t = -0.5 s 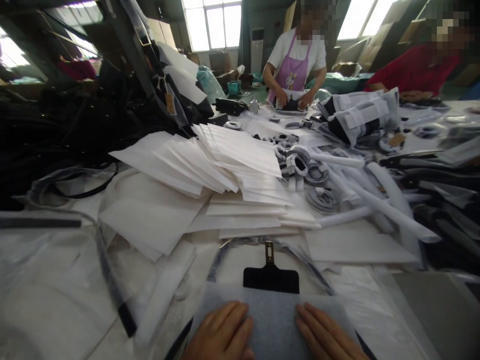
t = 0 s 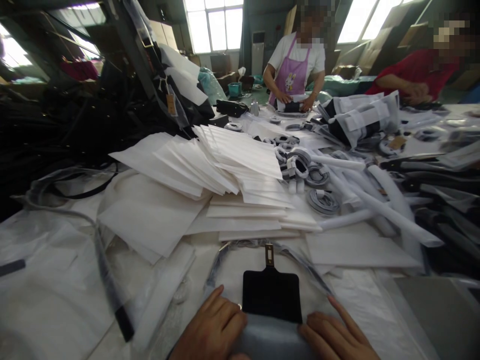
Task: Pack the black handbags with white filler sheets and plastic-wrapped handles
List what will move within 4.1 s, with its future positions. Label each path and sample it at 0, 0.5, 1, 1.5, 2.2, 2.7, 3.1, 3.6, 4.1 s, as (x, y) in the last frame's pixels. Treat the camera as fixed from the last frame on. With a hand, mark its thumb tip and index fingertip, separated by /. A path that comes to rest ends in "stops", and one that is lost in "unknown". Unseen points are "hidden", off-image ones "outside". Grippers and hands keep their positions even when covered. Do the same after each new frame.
black handbag with plastic-wrapped handles: (271, 335) (270, 338) (269, 337) (269, 332) outside outside outside outside outside
thin translucent white sheet: (270, 340) (269, 340) (270, 341) (271, 331) outside outside outside stops
left hand: outside/(246, 327) (252, 326)/(253, 305) (239, 326)/(253, 299) (253, 311)/(254, 299) outside/(278, 359) outside outside outside outside

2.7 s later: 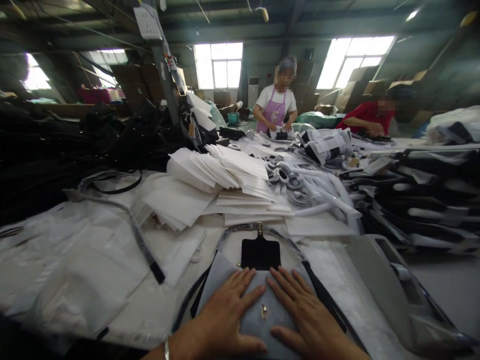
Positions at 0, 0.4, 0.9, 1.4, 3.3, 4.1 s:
black handbag with plastic-wrapped handles: (263, 303) (260, 298) (255, 308) (261, 316) (264, 311) (264, 311)
thin translucent white sheet: (261, 308) (257, 317) stops
folded white foam pad: (318, 226) (318, 226) (318, 226) (318, 226) (318, 226) (261, 308)
left hand: outside/(265, 288) (257, 356)/(265, 290) outside/(267, 293) outside/(269, 295) (261, 353)/(267, 337) outside/(270, 341)
right hand: (276, 332)/(267, 283) (268, 245)/(265, 236) (270, 294)/(266, 303) (270, 323)/(267, 315) (308, 239)/(302, 227) (272, 304)/(253, 287)

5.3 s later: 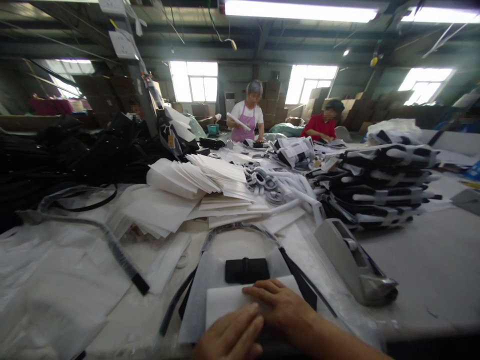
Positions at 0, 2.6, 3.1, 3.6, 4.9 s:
black handbag with plastic-wrapped handles: (247, 295) (247, 295) (247, 295) (247, 295) (250, 313)
thin translucent white sheet: (240, 295) (240, 295) (240, 295) (240, 295) (232, 319)
folded white foam pad: (253, 308) (253, 291) (253, 291) (253, 291) (254, 302)
white foam tube: hidden (305, 198) (305, 195) (265, 279) hidden
right hand: (253, 330)/(244, 317) (262, 208)/(263, 202) (306, 198)/(309, 195) (314, 285)/(299, 276) (310, 353)/(281, 331)

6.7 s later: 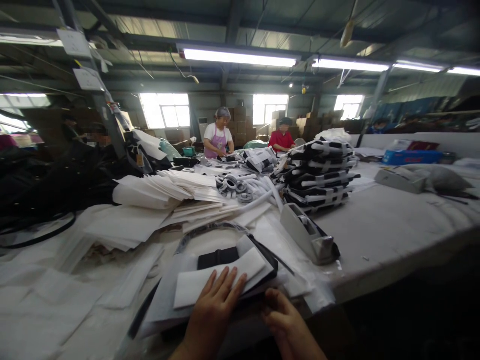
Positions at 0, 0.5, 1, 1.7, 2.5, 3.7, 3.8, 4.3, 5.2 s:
black handbag with plastic-wrapped handles: (219, 282) (214, 273) (209, 264) (208, 261) (207, 269) (206, 285) stops
thin translucent white sheet: (210, 285) (201, 277) (205, 255) (204, 254) (199, 273) (198, 289) stops
folded white foam pad: (221, 279) (206, 270) (203, 247) (202, 245) (205, 267) (209, 285) stops
long translucent white wrapping strip: hidden (287, 267) (282, 263) (249, 288) hidden hidden hidden (232, 247) (239, 287)
left hand: (227, 293)/(246, 277) (210, 289)/(224, 259) (197, 270)/(201, 240) (197, 267)/(200, 238) (214, 277)/(229, 260) (226, 290)/(232, 277) (228, 291)/(235, 277) unknown
right hand: (270, 318)/(265, 293) (260, 292)/(254, 277) (279, 259)/(274, 262) (239, 271)/(239, 248) unknown

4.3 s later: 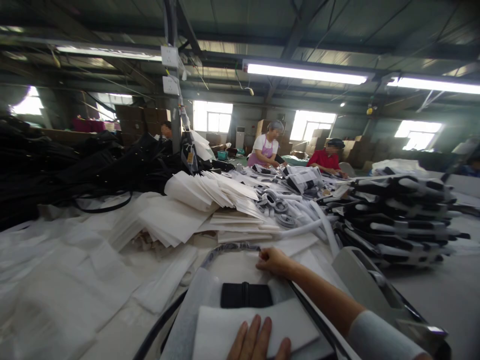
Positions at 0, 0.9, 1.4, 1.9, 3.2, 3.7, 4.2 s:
folded white foam pad: (253, 332) (253, 332) (253, 332) (252, 328) (247, 320) stops
long translucent white wrapping strip: (275, 282) outside outside outside (287, 321) (284, 315) (289, 320)
right hand: (256, 262)/(258, 261) outside/(282, 354) outside outside unknown

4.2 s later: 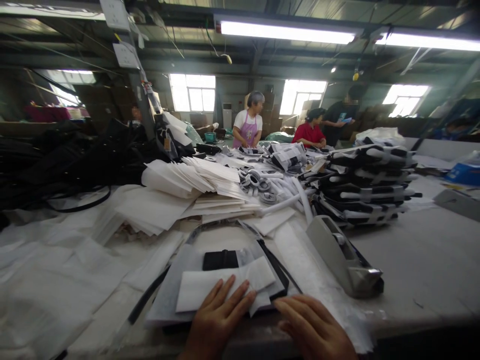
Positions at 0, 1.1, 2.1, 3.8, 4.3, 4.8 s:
long translucent white wrapping strip: (253, 283) (250, 283) (253, 285) (252, 299) (251, 295) (252, 299)
left hand: (241, 307)/(256, 294) (238, 307)/(254, 290) (245, 309)/(256, 298) (243, 317)/(256, 303) stops

